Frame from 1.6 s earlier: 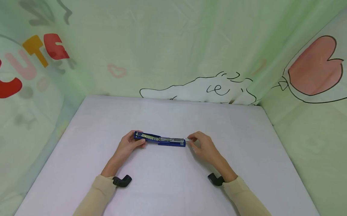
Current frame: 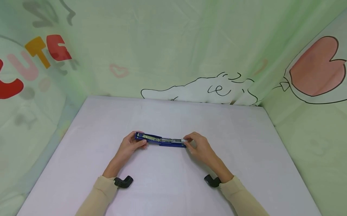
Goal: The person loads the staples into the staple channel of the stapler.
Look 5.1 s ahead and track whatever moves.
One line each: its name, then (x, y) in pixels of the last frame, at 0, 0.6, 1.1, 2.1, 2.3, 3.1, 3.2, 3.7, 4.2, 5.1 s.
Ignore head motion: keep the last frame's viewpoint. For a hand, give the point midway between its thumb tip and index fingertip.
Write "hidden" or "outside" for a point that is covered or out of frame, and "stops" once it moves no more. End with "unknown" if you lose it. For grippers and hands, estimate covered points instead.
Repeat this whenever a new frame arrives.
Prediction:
left hand: (154, 137) (154, 137) (154, 137) (154, 137) (153, 137) (153, 138) (153, 138) (153, 138) (156, 137) (163, 137)

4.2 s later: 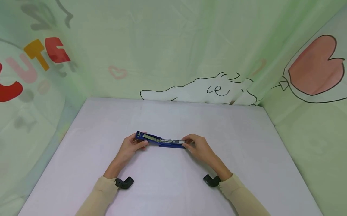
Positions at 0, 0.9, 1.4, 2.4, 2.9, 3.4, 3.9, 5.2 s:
blue stapler: (161, 141) (163, 140) (164, 140) (169, 140) (170, 140) (170, 140) stops
left hand: (155, 138) (163, 138) (165, 138) (170, 135) (172, 136) (172, 136) (175, 137) (177, 139)

